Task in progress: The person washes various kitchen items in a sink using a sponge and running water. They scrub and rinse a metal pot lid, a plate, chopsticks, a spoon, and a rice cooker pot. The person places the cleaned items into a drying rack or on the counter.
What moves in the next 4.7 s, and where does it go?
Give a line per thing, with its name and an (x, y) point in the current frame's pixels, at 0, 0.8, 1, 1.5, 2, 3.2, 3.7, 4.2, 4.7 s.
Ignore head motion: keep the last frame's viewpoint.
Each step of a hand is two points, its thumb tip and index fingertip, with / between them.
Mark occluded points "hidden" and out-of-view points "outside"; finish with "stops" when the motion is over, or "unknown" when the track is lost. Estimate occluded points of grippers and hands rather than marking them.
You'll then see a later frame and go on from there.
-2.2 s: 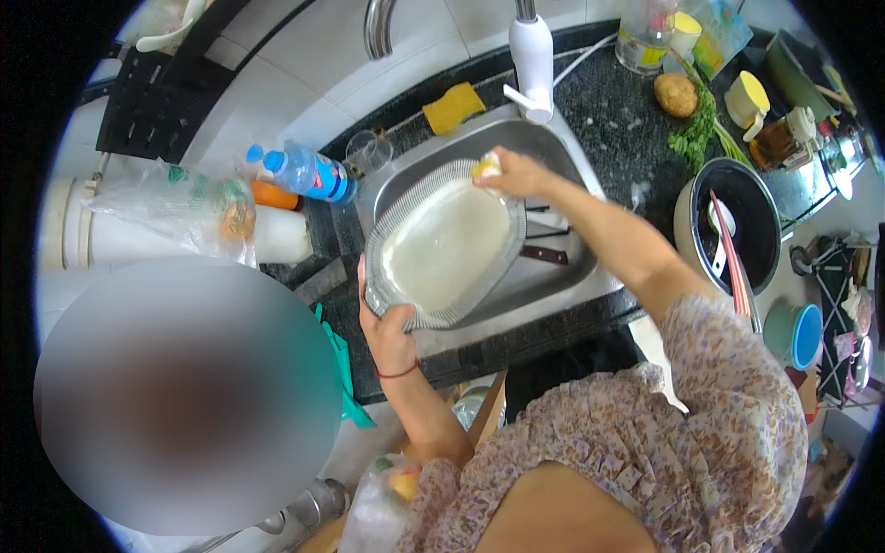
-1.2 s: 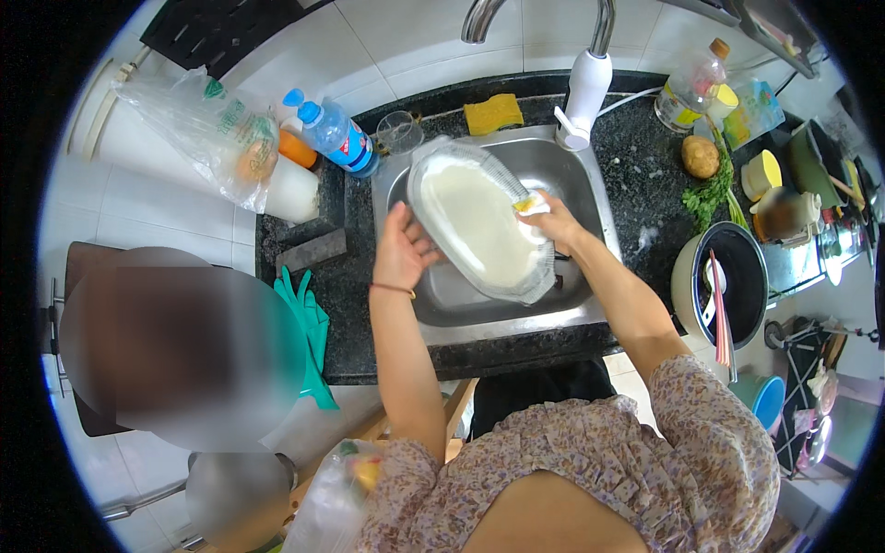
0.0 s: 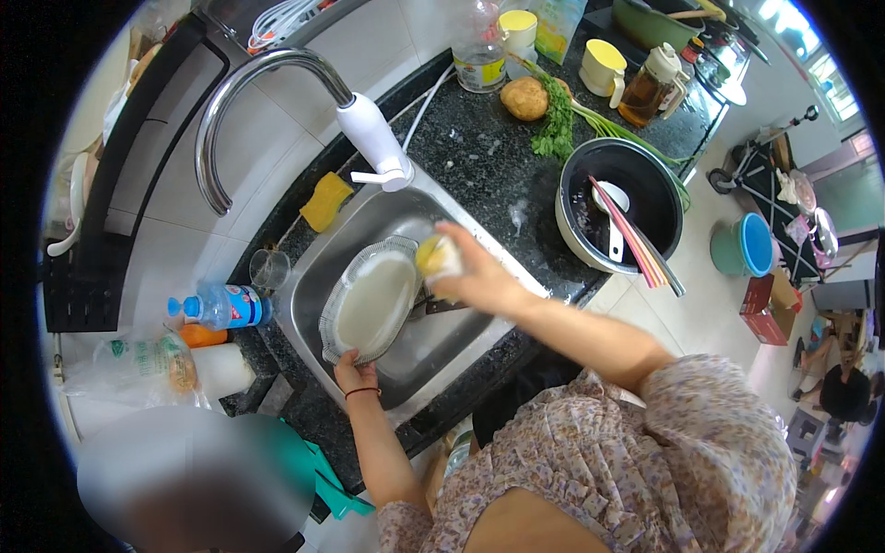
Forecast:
oval glass dish: (371, 299) (385, 290) stops
soapy yellow sponge: (437, 257) (616, 212) (623, 210) (614, 213) (514, 219) (404, 272) (394, 216) (399, 296) (401, 222)
bunch of chopsticks: (635, 234) (635, 244) (643, 233) (638, 233) (529, 236) (391, 302) (420, 297) (405, 310) (416, 308)
white plastic ladle: (611, 207) (601, 195) (604, 197) (594, 201) (466, 193) (339, 290) (373, 273) (356, 276) (370, 290)
left hand: (353, 349)/(349, 340) (352, 339)/(361, 334) (345, 335)/(356, 329) (341, 332)/(353, 324) (366, 321)/(375, 322) (391, 314)/(406, 316) (416, 314)/(436, 313) (401, 314)/(422, 320) (421, 336)/(433, 336)
right hand: (437, 284)/(447, 232) (610, 217)/(616, 192) (616, 210)/(617, 200) (605, 222)/(612, 204) (499, 221)/(502, 196) (394, 247)/(383, 262) (386, 193)/(406, 199) (375, 287)/(383, 281) (384, 202)/(402, 204)

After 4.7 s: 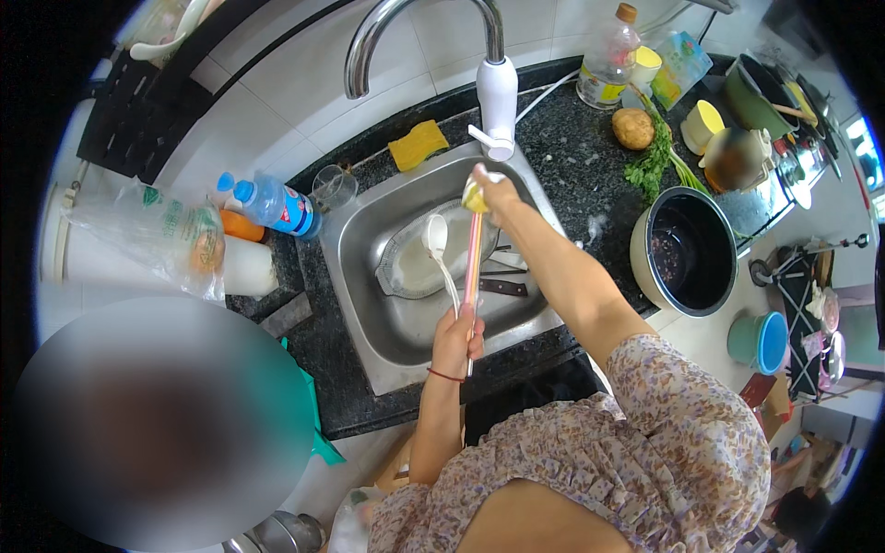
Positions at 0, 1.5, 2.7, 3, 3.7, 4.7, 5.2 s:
soapy yellow sponge: (477, 194) (471, 194) (469, 195) (448, 266) (461, 259) (462, 262) (473, 258)
bunch of chopsticks: (473, 276) (459, 275) (423, 268) (451, 263) (461, 255) (463, 271) (414, 279)
white plastic ladle: (437, 242) (410, 267) (380, 257) (407, 244) (418, 235) (397, 229) (392, 185)
left hand: (468, 304)/(478, 309) (461, 304)/(471, 315) (419, 293)/(435, 305) (446, 274)/(459, 289) (460, 282)/(471, 295) (437, 284)/(445, 279) (416, 254)/(425, 252)
right hand: (471, 169)/(483, 179) (460, 174)/(480, 182) (467, 176)/(459, 184) (444, 253)/(435, 264) (450, 232)/(448, 242) (445, 269)/(448, 266) (465, 240)/(461, 246)

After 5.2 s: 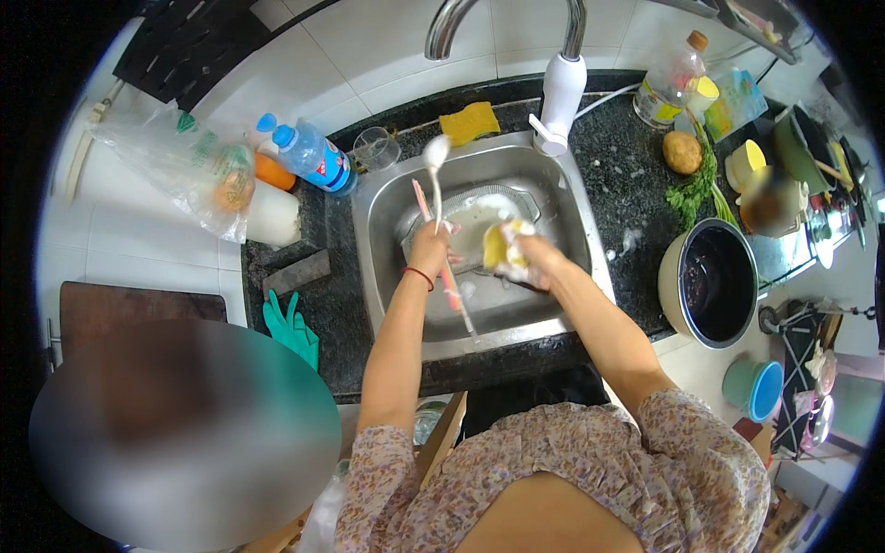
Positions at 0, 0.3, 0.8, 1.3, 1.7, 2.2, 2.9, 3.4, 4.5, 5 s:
soapy yellow sponge: (505, 246) (516, 182) (518, 184) (488, 205) (487, 231) (496, 205) (495, 217) (502, 249) (602, 207) (602, 207)
bunch of chopsticks: (441, 256) (466, 234) (450, 275) (438, 303) (440, 309) (428, 296) (446, 265) (616, 286) (475, 217) (463, 224)
white plastic ladle: (436, 158) (493, 193) (471, 196) (474, 210) (480, 237) (509, 251) (492, 183) (697, 265) (712, 295) (712, 295)
left hand: (448, 231)/(456, 231) (478, 259)/(473, 251) (470, 239)/(473, 231) (475, 253)/(481, 239) (482, 270)/(488, 260) (475, 278)/(475, 275) (475, 236)/(480, 231) (686, 275)/(664, 283) (468, 232)/(464, 226) (420, 243)/(407, 235)
right hand: (501, 226)/(495, 232) (503, 173)/(504, 173) (506, 170)/(515, 176) (479, 225)/(471, 211) (475, 240)/(474, 230) (482, 210)/(486, 211) (497, 213)/(497, 200) (520, 246)/(509, 238) (571, 219)/(578, 204) (534, 220)/(550, 212)

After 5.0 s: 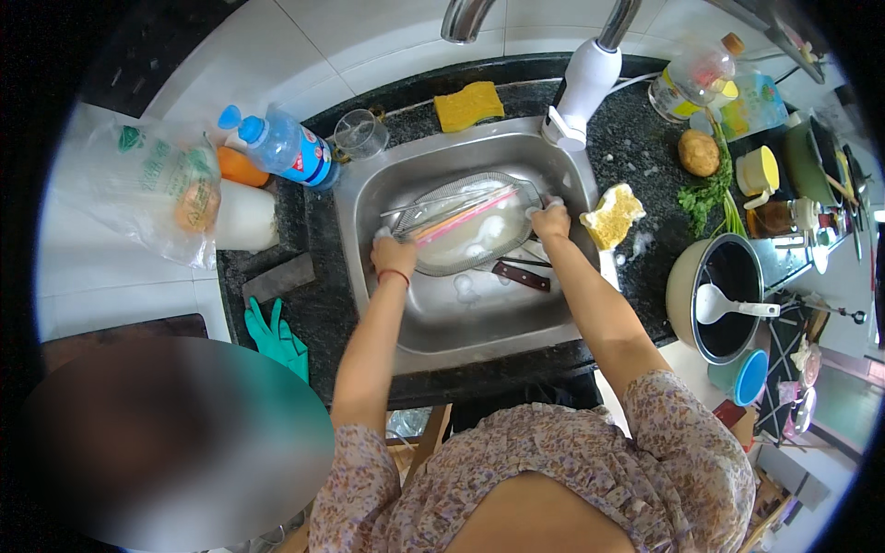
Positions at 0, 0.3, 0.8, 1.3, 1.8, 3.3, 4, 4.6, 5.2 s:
bunch of chopsticks: (454, 216) (451, 215) (411, 206) (407, 212) (409, 166) (450, 197) (453, 153) (454, 198) (456, 197)
white faucet lever: (559, 124) (548, 128) (533, 139) stops
left hand: (408, 238)/(393, 229) (432, 239)/(423, 220) (450, 218)/(448, 204) (413, 192)/(413, 181) (441, 160)/(446, 156) (466, 186)/(454, 186) (454, 171)/(446, 179) (468, 176)/(470, 171) (473, 175)/(472, 180)
right hand: (531, 210)/(547, 201) (533, 154)/(553, 121) (404, 171)/(396, 193) (357, 172)/(362, 183) (388, 126)/(387, 151) (416, 154)/(409, 146) (405, 87)/(405, 104) (685, 221)/(688, 196) (740, 268)/(749, 252)

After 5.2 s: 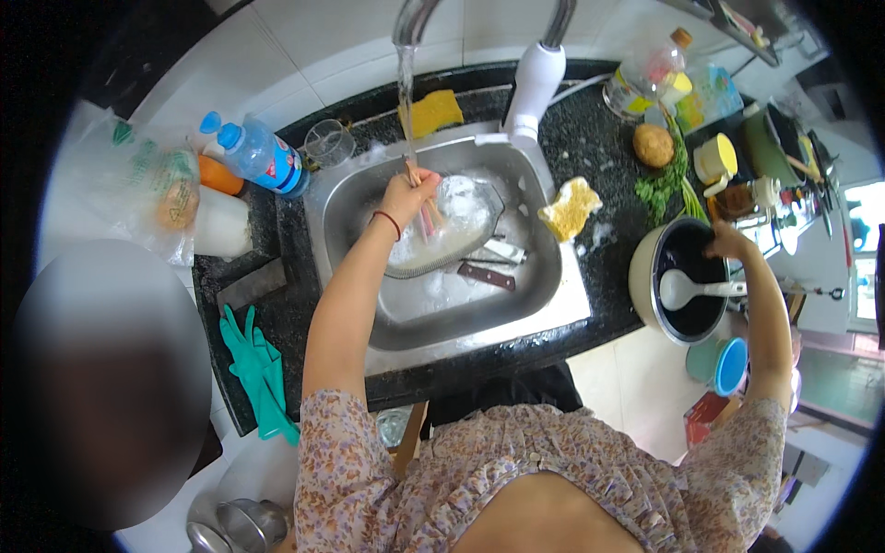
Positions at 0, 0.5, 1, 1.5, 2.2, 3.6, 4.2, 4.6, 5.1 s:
bunch of chopsticks: (422, 200) (387, 205) (340, 236) (357, 238) (373, 242) (375, 238) (374, 242) (371, 241) (364, 239)
white plastic ladle: (682, 289) (558, 263) (426, 226) (380, 207) (403, 176) (459, 203) (434, 194) (449, 205) (442, 203)
rice cooker pot: (682, 279) (551, 237) (420, 192) (383, 163) (383, 155) (449, 187) (430, 185) (440, 192) (441, 197)
left hand: (437, 178)/(437, 183) (393, 182)/(398, 181) (333, 210)/(339, 204) (351, 218)/(333, 202) (387, 230)/(386, 219) (391, 227)/(392, 220) (387, 231)/(387, 222) (386, 230)/(386, 223) (376, 221)/(375, 216)
right hand: (705, 254)/(714, 239) (602, 215)/(609, 212) (478, 191)/(484, 198) (447, 181)/(449, 185) (446, 173)/(446, 178) (507, 196)/(511, 201) (487, 195)/(489, 200) (504, 188)/(511, 192) (498, 194)/(507, 199)

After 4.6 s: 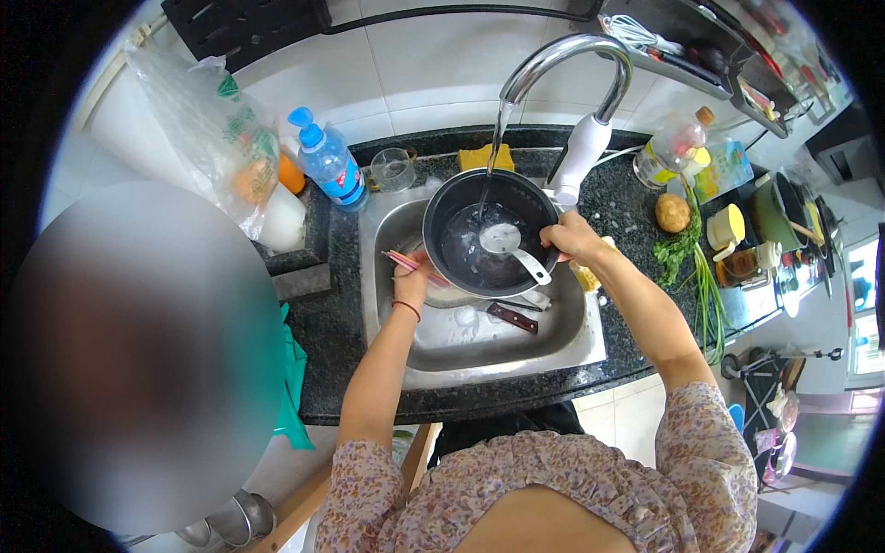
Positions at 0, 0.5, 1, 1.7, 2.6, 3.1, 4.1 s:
bunch of chopsticks: (415, 267) (410, 263) (412, 272) (409, 270) (400, 268) stops
white plastic ladle: (503, 242) (494, 240) (487, 232) (504, 253) (495, 248) (492, 256) (488, 255)
rice cooker pot: (491, 232) (490, 237) (484, 229) (495, 249) (488, 254) (488, 261) (482, 258)
right hand: (546, 237)/(551, 242) (540, 243)/(546, 248) (536, 243)/(541, 250) (544, 257)/(548, 261) (537, 262)/(541, 267) (535, 268)/(537, 272) (529, 270)/(530, 273)

